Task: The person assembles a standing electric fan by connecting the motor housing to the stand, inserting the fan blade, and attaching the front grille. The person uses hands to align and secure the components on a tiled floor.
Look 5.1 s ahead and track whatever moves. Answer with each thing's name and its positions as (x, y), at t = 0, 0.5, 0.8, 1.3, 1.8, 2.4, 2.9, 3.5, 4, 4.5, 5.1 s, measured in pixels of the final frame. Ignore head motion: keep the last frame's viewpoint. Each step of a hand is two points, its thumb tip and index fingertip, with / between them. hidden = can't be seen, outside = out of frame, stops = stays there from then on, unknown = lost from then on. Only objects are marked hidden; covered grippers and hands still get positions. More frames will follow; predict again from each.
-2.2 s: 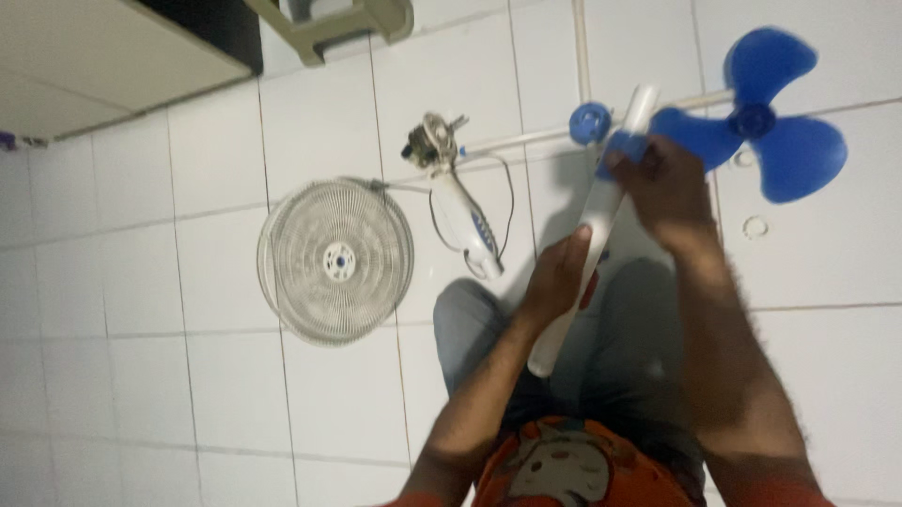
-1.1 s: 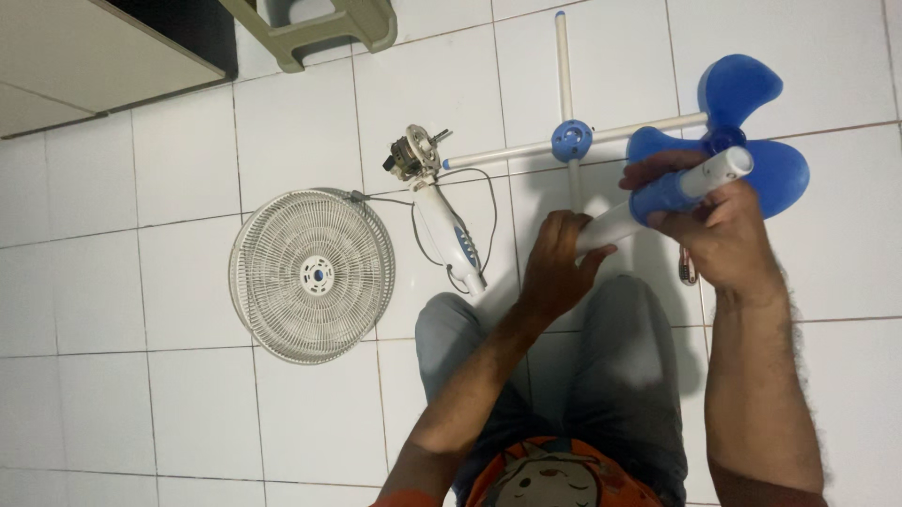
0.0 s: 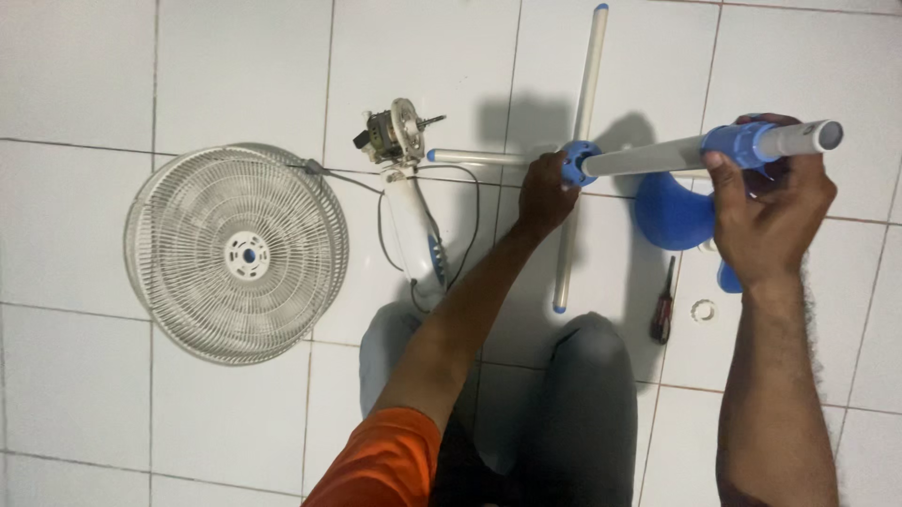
white fan stand pole with blue collar: (676, 155) (659, 141) (653, 140) (643, 135) (640, 134) (638, 133) (636, 138) (623, 147) (632, 144) stops
left hand: (573, 185)/(564, 152) (594, 180)/(586, 152) (590, 176)/(585, 155) (597, 177)/(587, 157) (596, 174)/(587, 156) (593, 171)/(587, 155) (593, 174)/(587, 157) stops
right hand: (714, 151)/(746, 138) (683, 141)/(713, 120) (673, 142)/(701, 119) (649, 139)/(690, 114) (663, 144)/(686, 102) (660, 143)/(701, 86) (642, 150)/(704, 100) (634, 161)/(691, 109) (640, 145)/(699, 123) (629, 147)/(685, 142) (639, 155)/(702, 144)

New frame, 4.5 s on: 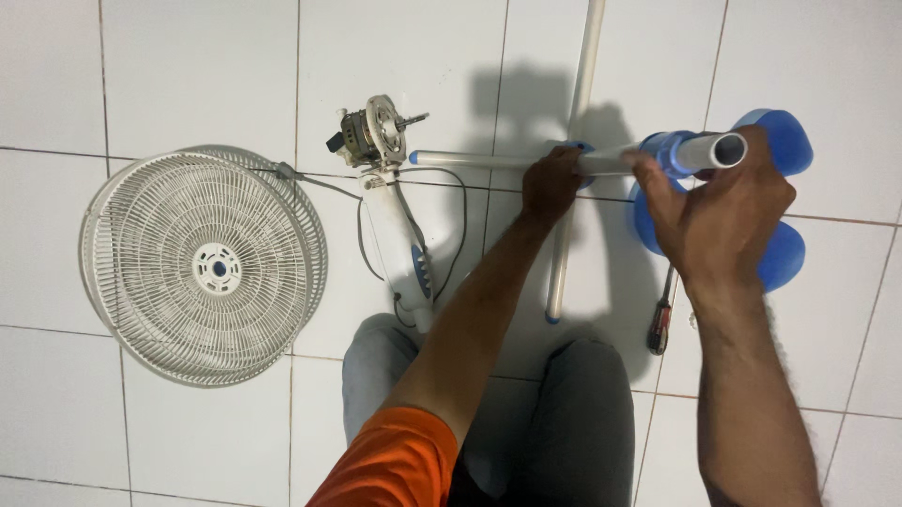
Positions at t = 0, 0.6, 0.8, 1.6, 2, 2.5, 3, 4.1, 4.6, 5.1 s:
right hand: (635, 161)/(696, 155) (645, 169)/(714, 158) (644, 189)/(686, 144) (636, 156)/(705, 157) (623, 171)/(690, 149) (634, 168)/(691, 135) (643, 163)/(704, 152) (640, 176)/(694, 143) (650, 163)/(706, 134) (656, 162)/(704, 140)

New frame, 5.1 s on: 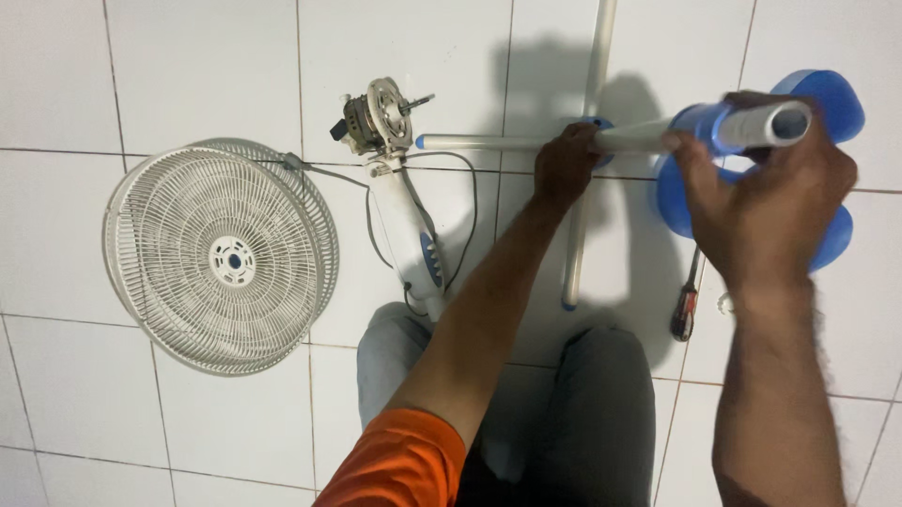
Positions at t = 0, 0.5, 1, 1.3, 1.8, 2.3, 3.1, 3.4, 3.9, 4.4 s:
white fan stand pole with blue collar: (662, 135) (643, 137) (650, 132) (664, 136) (653, 144) (638, 147) (650, 140) (664, 140) (650, 136) (647, 142)
right hand: (678, 138)/(735, 111) (653, 157)/(714, 124) (668, 139)/(724, 111) (665, 149)/(740, 128) (645, 172)/(717, 145) (642, 176)/(689, 124) (660, 147)/(720, 120) (678, 149)/(758, 103) (662, 149)/(725, 118) (656, 162)/(723, 108)

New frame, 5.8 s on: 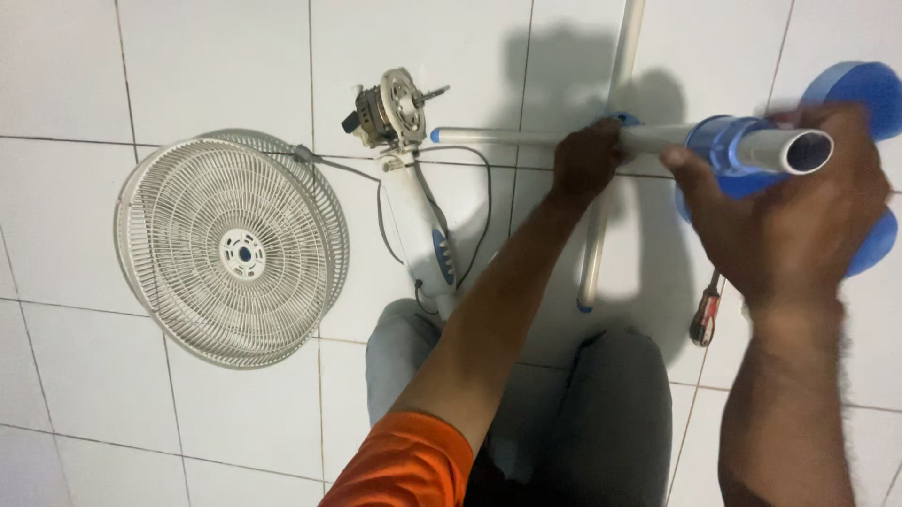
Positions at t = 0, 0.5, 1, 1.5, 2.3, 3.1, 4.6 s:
white fan stand pole with blue collar: (681, 142) (676, 151) (675, 144) (684, 129) (713, 131) (688, 140) (694, 121)
left hand: (628, 149)/(618, 132) (626, 147)/(614, 132) (627, 149)/(618, 132) (632, 151)/(621, 133) (633, 149)/(617, 129) (633, 153)/(629, 116) (639, 145)/(635, 115)
right hand: (688, 163)/(775, 136) (686, 189)/(749, 162) (682, 160)/(750, 120) (696, 150)/(763, 90) (713, 132)/(779, 110) (676, 172)/(715, 117) (648, 130)/(677, 128)

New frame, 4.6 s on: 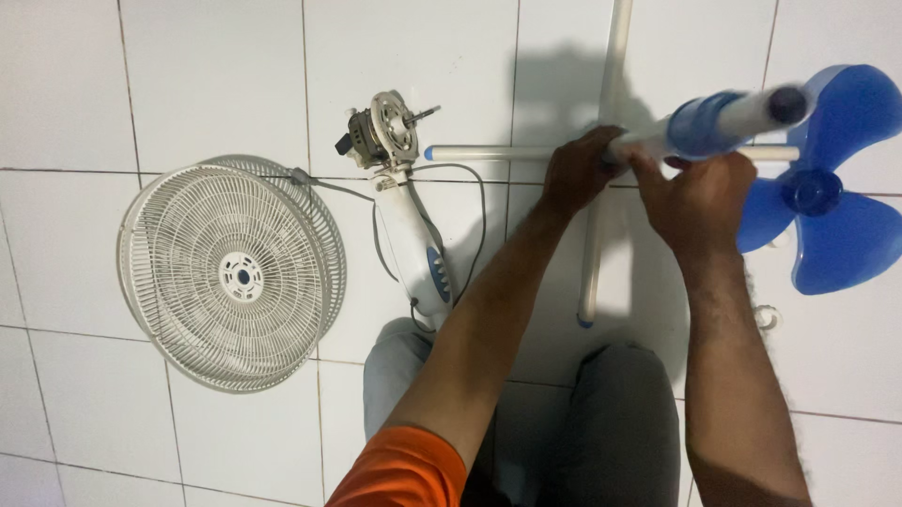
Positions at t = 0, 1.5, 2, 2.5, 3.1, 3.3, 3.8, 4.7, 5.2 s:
white fan stand pole with blue collar: (668, 135) (665, 145) (683, 134) (673, 143) (658, 151) (658, 151) (658, 152) (697, 137) (688, 132)
right hand: (625, 145)/(653, 143) (623, 160)/(657, 151) (633, 147)/(667, 154) (631, 159)/(668, 144) (622, 170)/(655, 161) (617, 163)/(651, 157) (624, 134)/(639, 141) (644, 145)/(666, 137) (640, 159)/(678, 152)

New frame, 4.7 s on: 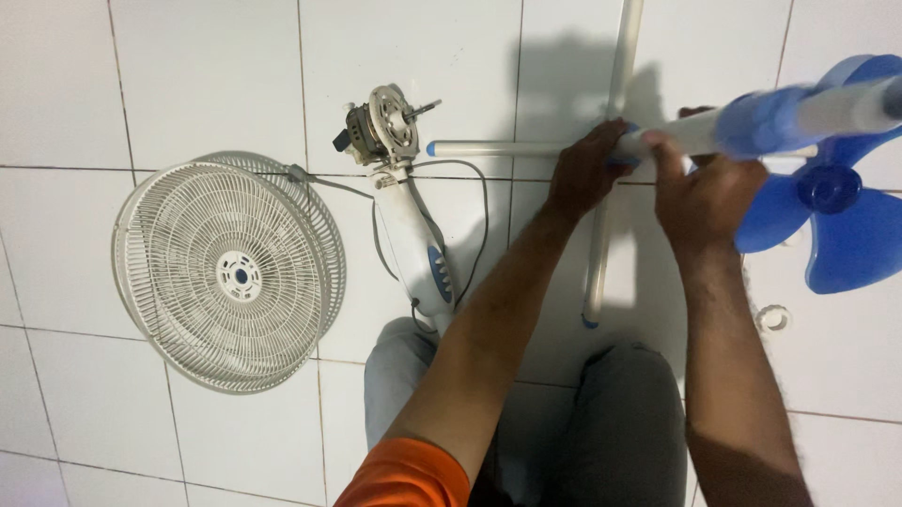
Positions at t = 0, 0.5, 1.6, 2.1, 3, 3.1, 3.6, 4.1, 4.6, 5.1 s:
white fan stand pole with blue collar: (709, 132) (699, 126) (692, 134) (696, 128) (676, 139) (680, 140) (654, 139) (647, 153) (646, 151) (645, 141)
left hand: (635, 162)/(629, 123) (634, 165)/(627, 124) (632, 165)/(627, 123) (631, 166)/(628, 126) (627, 162)/(624, 126) (630, 162)/(628, 125) (621, 159)/(621, 134) (617, 145)/(616, 150) (605, 155)/(603, 156) (603, 154)/(602, 151)
right hand: (653, 140)/(675, 133) (648, 155)/(688, 148) (649, 159)/(681, 142) (652, 154)/(676, 129) (634, 154)/(669, 127) (635, 162)/(674, 116) (643, 93)/(648, 114) (631, 165)/(644, 136) (625, 171)/(649, 138) (621, 162)/(670, 125)

